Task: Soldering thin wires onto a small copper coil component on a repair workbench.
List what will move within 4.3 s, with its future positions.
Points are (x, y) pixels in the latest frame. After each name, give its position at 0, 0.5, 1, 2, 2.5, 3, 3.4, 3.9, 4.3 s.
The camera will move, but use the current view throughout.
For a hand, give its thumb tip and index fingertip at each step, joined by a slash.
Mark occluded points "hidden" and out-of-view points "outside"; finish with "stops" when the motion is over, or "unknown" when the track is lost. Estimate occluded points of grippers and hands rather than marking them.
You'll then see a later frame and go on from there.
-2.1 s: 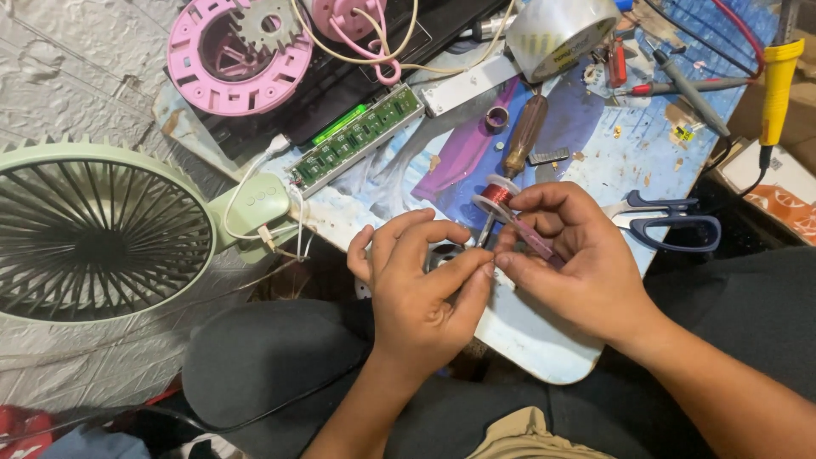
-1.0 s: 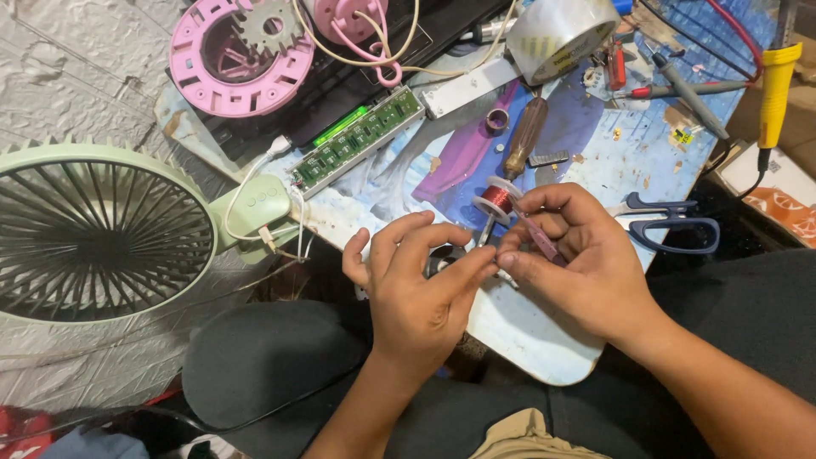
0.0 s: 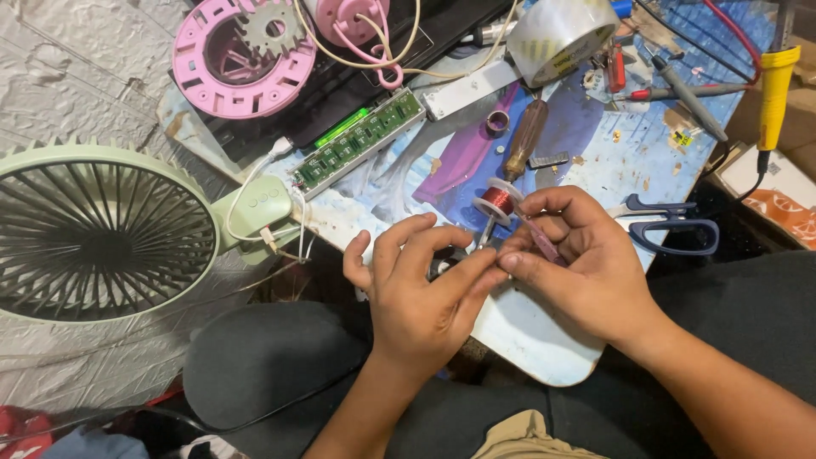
left hand: (500, 262)/(496, 256) (493, 263)/(494, 259) (492, 261)/(492, 259) (488, 263)/(494, 262) (487, 264)/(482, 265) (480, 263)/(480, 271) (484, 268)/(488, 274) (479, 264)/(483, 276) (481, 279)/(480, 240)

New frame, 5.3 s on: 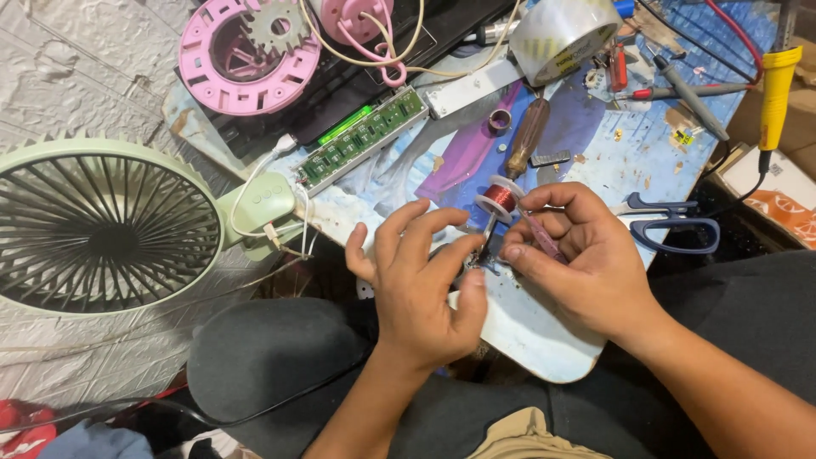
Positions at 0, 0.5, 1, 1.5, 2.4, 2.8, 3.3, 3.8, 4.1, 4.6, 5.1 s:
left hand: (475, 268)/(484, 247) (481, 262)/(485, 270) (478, 265)/(483, 273) (478, 265)/(482, 273) (483, 256)/(482, 273) (474, 270)/(477, 249) (480, 268)/(480, 268) (478, 267)/(480, 274) (477, 264)/(481, 273) (482, 267)/(480, 268) (484, 262)/(486, 269)

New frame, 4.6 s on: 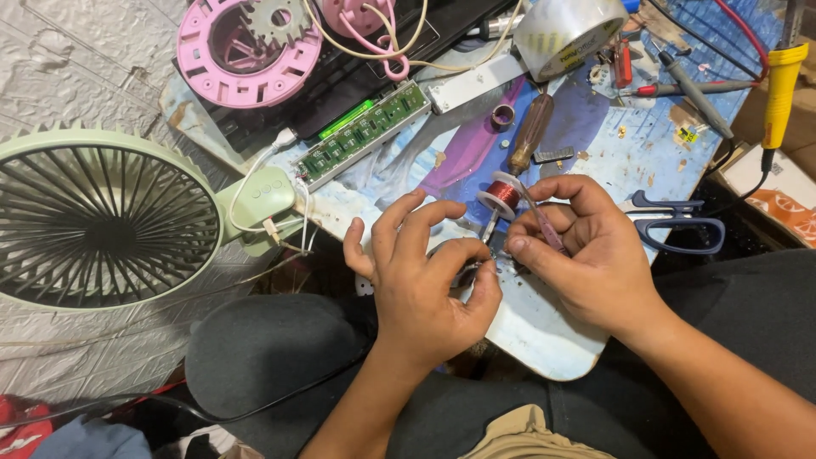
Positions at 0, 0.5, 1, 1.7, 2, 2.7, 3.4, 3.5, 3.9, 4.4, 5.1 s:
left hand: (485, 263)/(483, 265) (487, 259)/(489, 266) (489, 268)/(481, 245) (486, 256)/(490, 261) (503, 271)/(477, 247) (488, 254)/(487, 266) (488, 279)/(487, 234) (489, 268)/(485, 247) (481, 260)/(486, 265) (478, 262)/(479, 270) (474, 258)/(477, 267)

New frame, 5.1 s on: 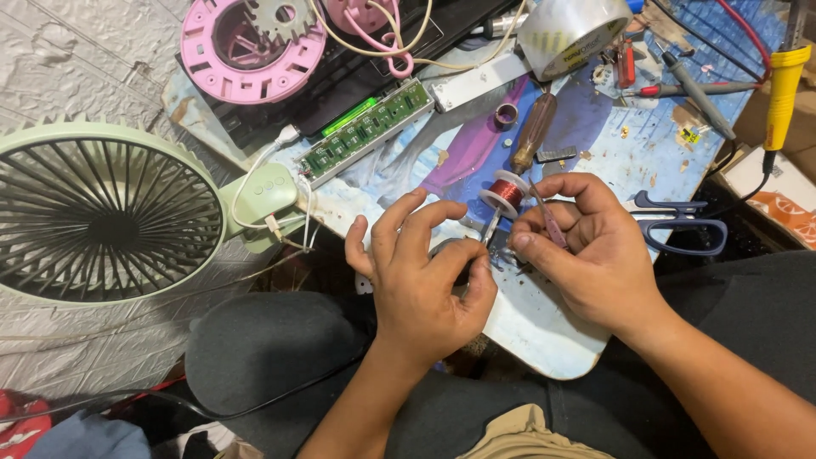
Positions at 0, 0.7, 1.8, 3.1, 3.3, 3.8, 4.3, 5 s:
pinkish metal tweezers: (549, 219) (558, 208) (623, 168) (561, 212) (621, 184) stops
black bobbin copper coil: (454, 261) (454, 261) (454, 261) (460, 276) (460, 279) (465, 289) (448, 272) (442, 264)
left hand: (477, 256)/(480, 264) (421, 243)/(436, 204) (388, 229)/(399, 211) (464, 298)/(467, 256) (466, 303)/(469, 258) (472, 308)/(472, 260) (463, 290)/(456, 224) (469, 274)/(452, 231)
right hand: (520, 240)/(535, 193) (535, 235)/(552, 186) (631, 177)/(623, 152) (589, 210)/(558, 200) (573, 220)/(554, 203) (500, 299)/(485, 255) (507, 299)/(500, 292) (537, 314)/(510, 318)

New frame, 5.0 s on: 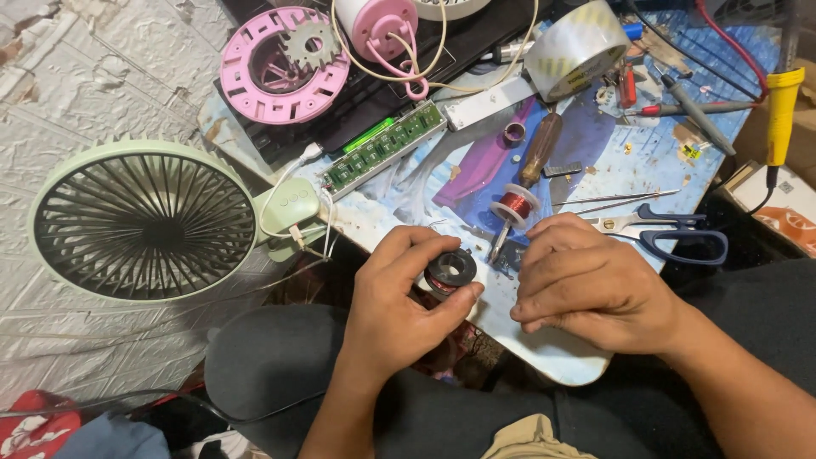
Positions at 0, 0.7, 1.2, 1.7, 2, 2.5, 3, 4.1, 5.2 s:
black bobbin copper coil: (450, 273) (463, 277) (473, 272) (478, 276) (481, 279) (503, 288) (511, 272) (496, 280) (504, 268)
left hand: (475, 284)/(459, 242) (489, 300)/(464, 269) (490, 298)/(469, 271) (497, 300)/(475, 275) (493, 304)/(481, 272) (499, 313)/(496, 280) (497, 293)/(500, 256) (508, 298)/(497, 257) (495, 290)/(491, 256)
right hand: (539, 320)/(514, 324) (549, 305)/(540, 304) (556, 292)/(547, 287) (563, 270)/(552, 275) (555, 256)/(550, 270) (536, 264)/(528, 271) (534, 256)/(530, 264) (527, 275)/(522, 274) (547, 270)/(543, 247)

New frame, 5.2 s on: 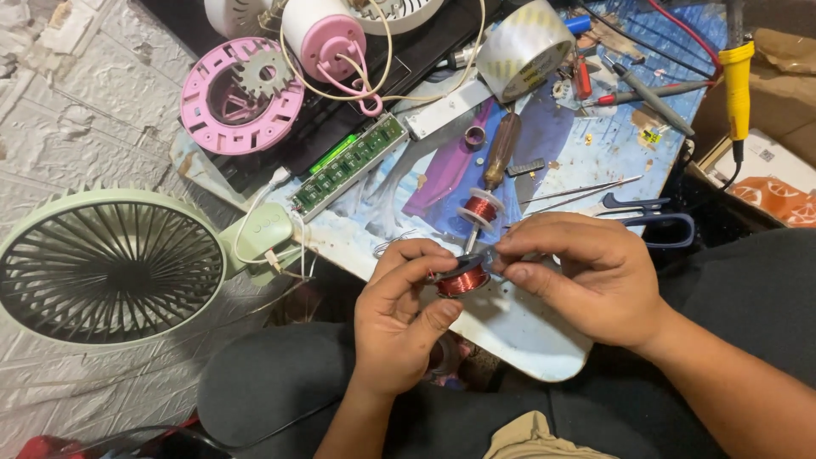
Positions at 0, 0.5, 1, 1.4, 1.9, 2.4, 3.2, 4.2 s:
black bobbin copper coil: (463, 275) (465, 278) (466, 281) (469, 281) (469, 283) (463, 289) (455, 287) (436, 298)
left hand: (458, 297)/(454, 263) (454, 302)/(456, 268) (460, 300)/(462, 267) (459, 302)/(461, 269) (460, 303)/(460, 271) (472, 323)/(465, 272) (474, 310)/(466, 273) (457, 293)/(450, 283)
right hand: (509, 272)/(502, 249) (503, 270)/(497, 256) (510, 274)/(485, 278) (502, 275)/(494, 276) (503, 275)/(496, 278) (496, 284)/(489, 283) (503, 281)/(496, 278) (496, 277)/(491, 272)

